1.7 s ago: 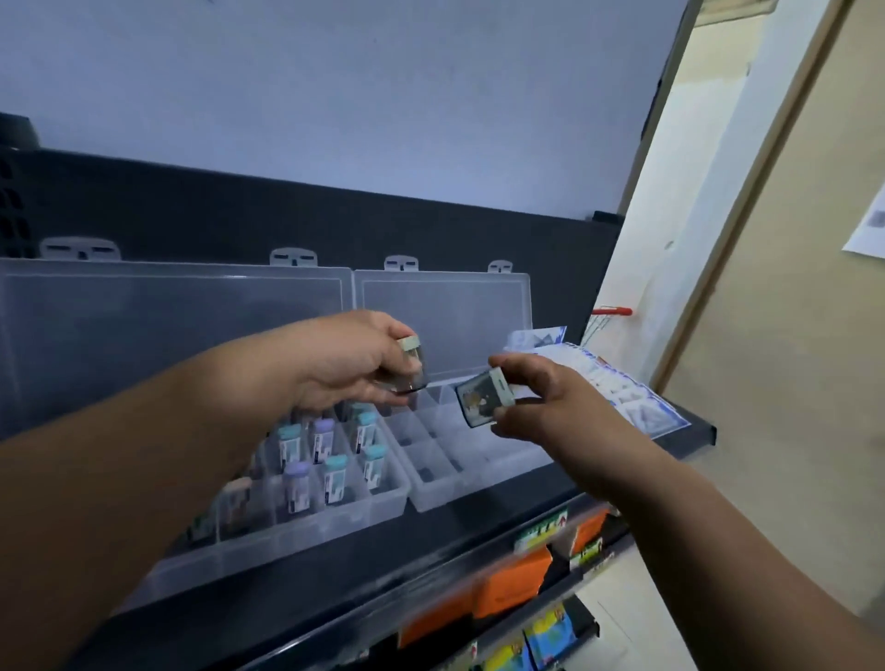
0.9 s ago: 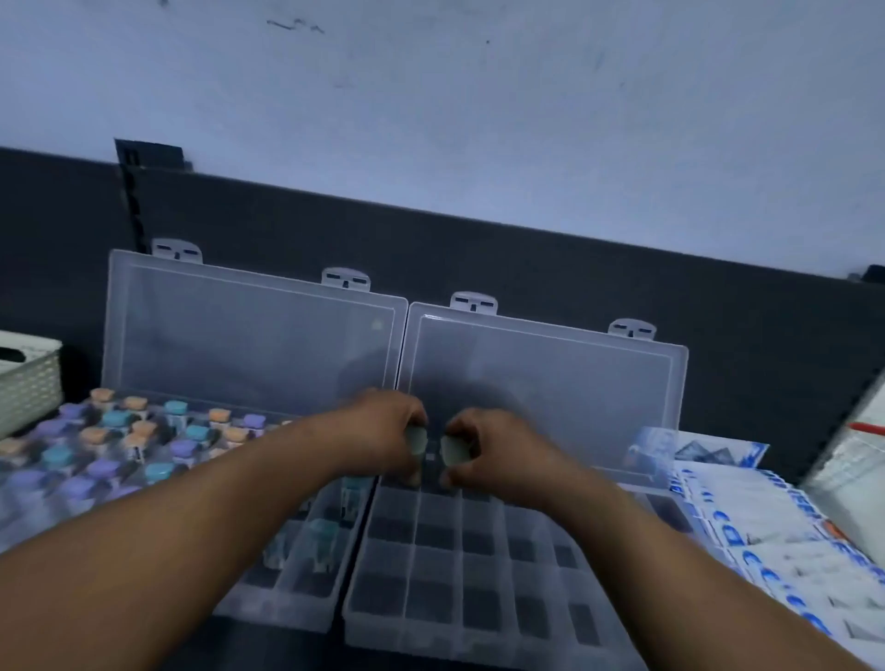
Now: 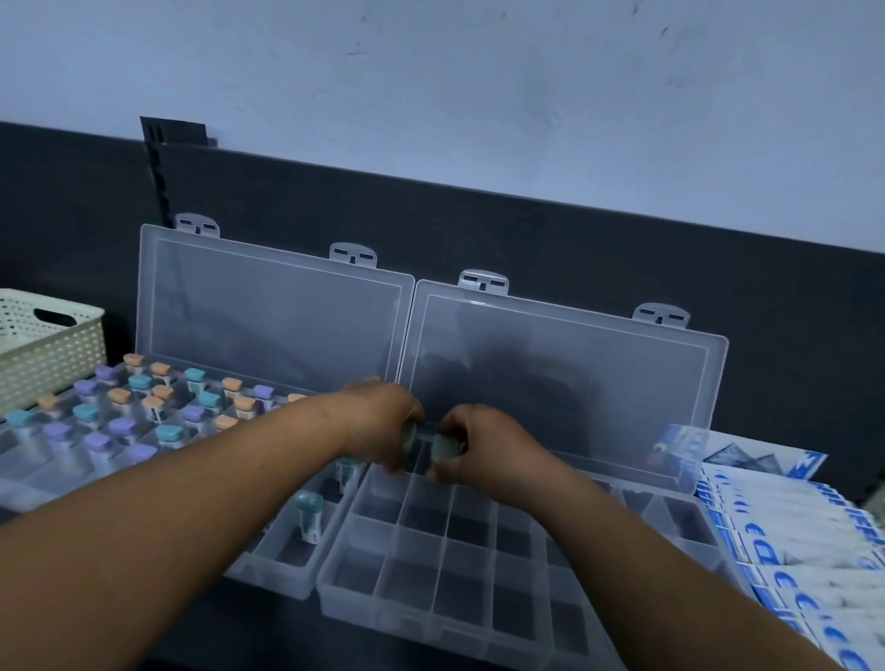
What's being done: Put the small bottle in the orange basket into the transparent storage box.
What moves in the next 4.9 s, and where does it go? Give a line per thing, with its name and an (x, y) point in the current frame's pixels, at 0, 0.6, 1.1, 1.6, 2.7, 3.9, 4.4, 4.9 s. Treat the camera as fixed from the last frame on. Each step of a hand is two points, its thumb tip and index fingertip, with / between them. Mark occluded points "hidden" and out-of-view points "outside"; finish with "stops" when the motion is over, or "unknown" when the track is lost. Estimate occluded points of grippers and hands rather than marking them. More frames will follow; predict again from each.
small bottle with pale green cap: (409, 440) (397, 454) stops
small bottle with pale green cap: (445, 450) (441, 469) stops
left hand: (403, 473)/(424, 426) (368, 424)/(380, 362) outside outside outside outside outside outside
right hand: (423, 474)/(435, 428) (374, 427)/(393, 385) outside outside outside outside outside unknown

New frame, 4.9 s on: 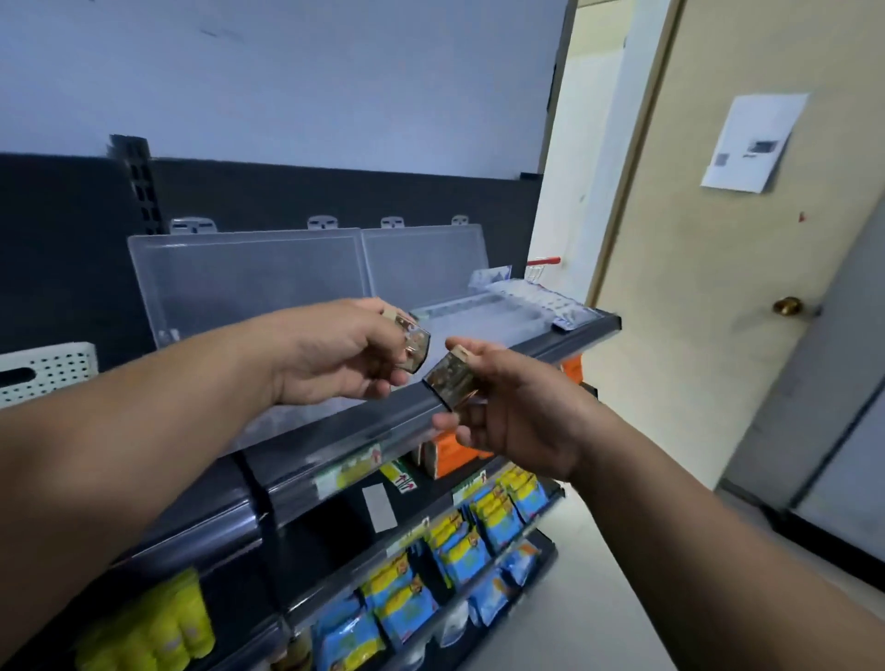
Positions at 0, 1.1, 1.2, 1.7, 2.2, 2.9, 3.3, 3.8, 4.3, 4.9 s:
small bottle with beige cap: (408, 342) (449, 284) (445, 286) (442, 303) stops
small bottle with beige cap: (451, 376) (473, 278) (467, 279) (458, 299) stops
left hand: (401, 360)/(419, 334) (452, 290)/(444, 279) (449, 295)/(439, 280) (446, 311)/(433, 295) (437, 305)/(424, 285) (273, 355)/(203, 288) outside outside outside outside
right hand: (459, 363)/(433, 348) (472, 288)/(459, 276) (468, 289)/(452, 274) (461, 311)/(445, 299) (454, 301)/(434, 286) (312, 349)/(268, 289) outside outside outside outside

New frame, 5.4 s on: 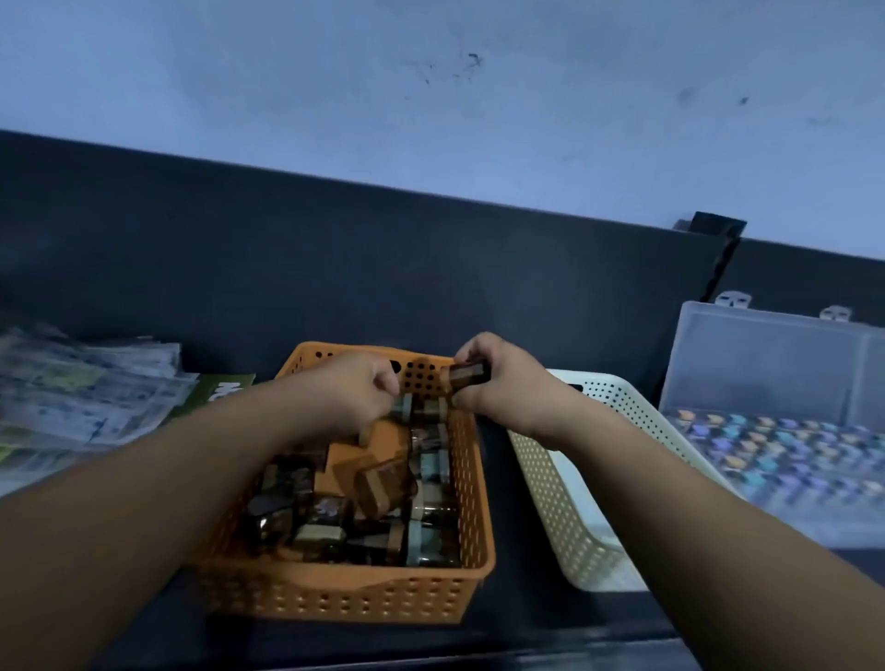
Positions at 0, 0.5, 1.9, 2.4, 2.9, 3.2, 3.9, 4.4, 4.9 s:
small bottle with brown cap: (383, 486) (399, 508) outside outside outside outside outside hidden hidden
small bottle with brown cap: (466, 375) (501, 427) outside outside outside outside outside hidden hidden
left hand: (389, 393)/(396, 405) (407, 486)/(417, 483) outside outside outside outside outside outside outside
right hand: (455, 399)/(457, 373) (485, 454)/(492, 422) outside outside outside outside outside outside outside

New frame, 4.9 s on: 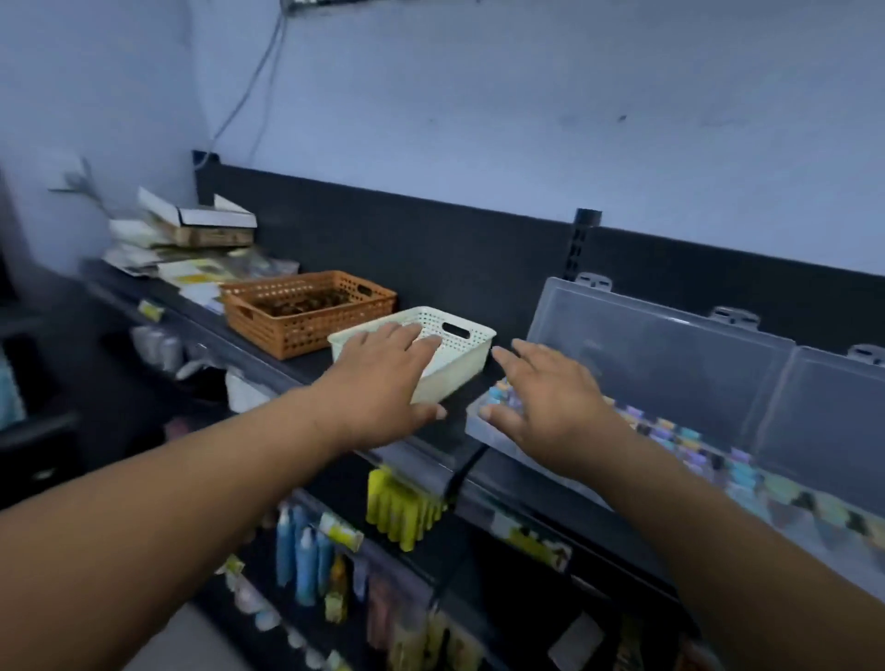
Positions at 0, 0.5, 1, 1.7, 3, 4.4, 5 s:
small bottle with brown cap: hidden hidden hidden hidden (331, 253) outside outside
small bottle with olive-tan cap: hidden hidden hidden hidden (321, 266) outside outside
left hand: (452, 402)/(444, 321) (247, 330)/(237, 267) (256, 284)/(256, 251) (288, 322)/(307, 324) (340, 251)/(346, 246) outside outside
right hand: (477, 400)/(491, 340) (286, 323)/(309, 279) (306, 287)/(318, 260) (313, 316)/(322, 302) (339, 263)/(347, 267) outside outside

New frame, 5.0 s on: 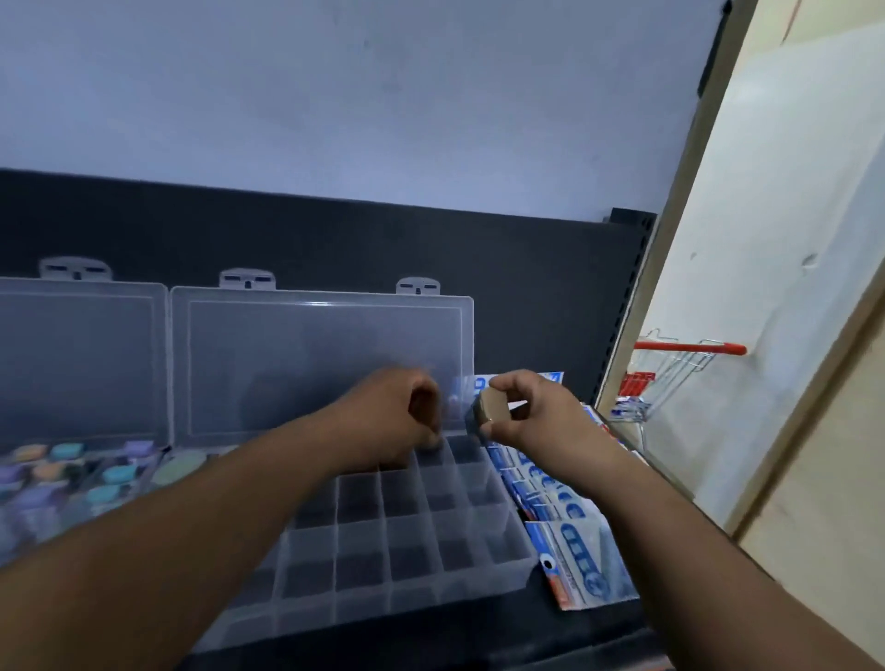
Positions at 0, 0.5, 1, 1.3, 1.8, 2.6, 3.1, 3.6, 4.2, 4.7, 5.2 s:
small bottle with brown cap: (425, 415) (427, 405) (422, 413) (428, 434) (436, 450) stops
small bottle with olive-tan cap: (488, 412) (466, 421) (464, 445) stops
left hand: (441, 441)/(442, 408) (426, 430)/(424, 388) (446, 424)/(436, 391) (451, 445)/(438, 418) (437, 453)/(416, 398) unknown
right hand: (480, 429)/(484, 386) (460, 443)/(454, 401) (459, 457)/(456, 414) (470, 454)/(464, 411) (456, 451)/(449, 405) outside unknown

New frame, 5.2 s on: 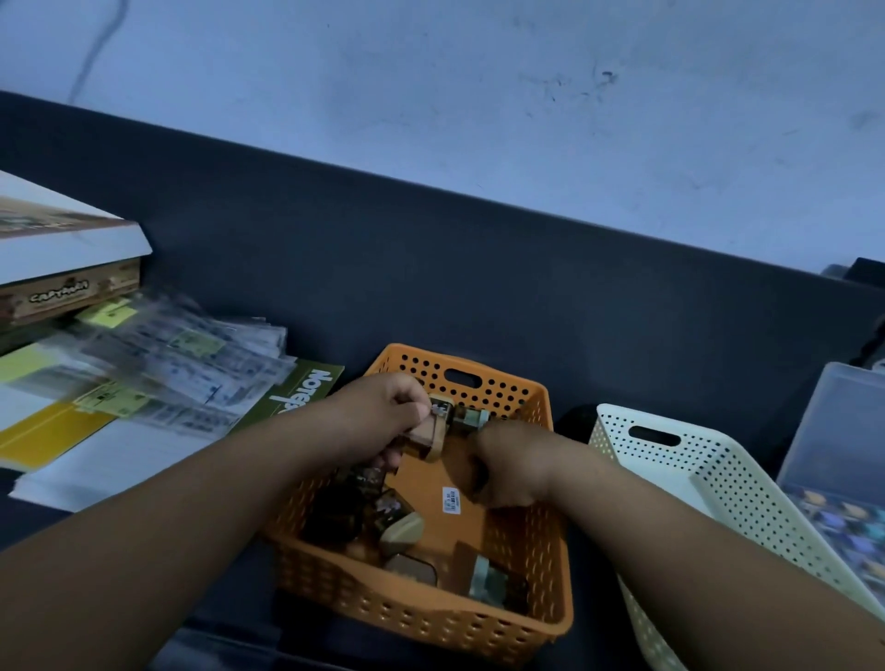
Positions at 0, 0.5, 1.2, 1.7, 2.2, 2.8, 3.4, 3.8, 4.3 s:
small bottle with brown cap: (426, 432) (494, 390) outside outside outside outside outside outside outside
small bottle with pale green cap: (474, 470) (572, 422) outside outside outside outside outside outside outside
left hand: (426, 403)/(436, 413) (499, 397)/(495, 381) outside outside outside outside outside outside outside
right hand: (479, 497)/(468, 471) (561, 385)/(541, 394) outside outside outside outside outside outside outside

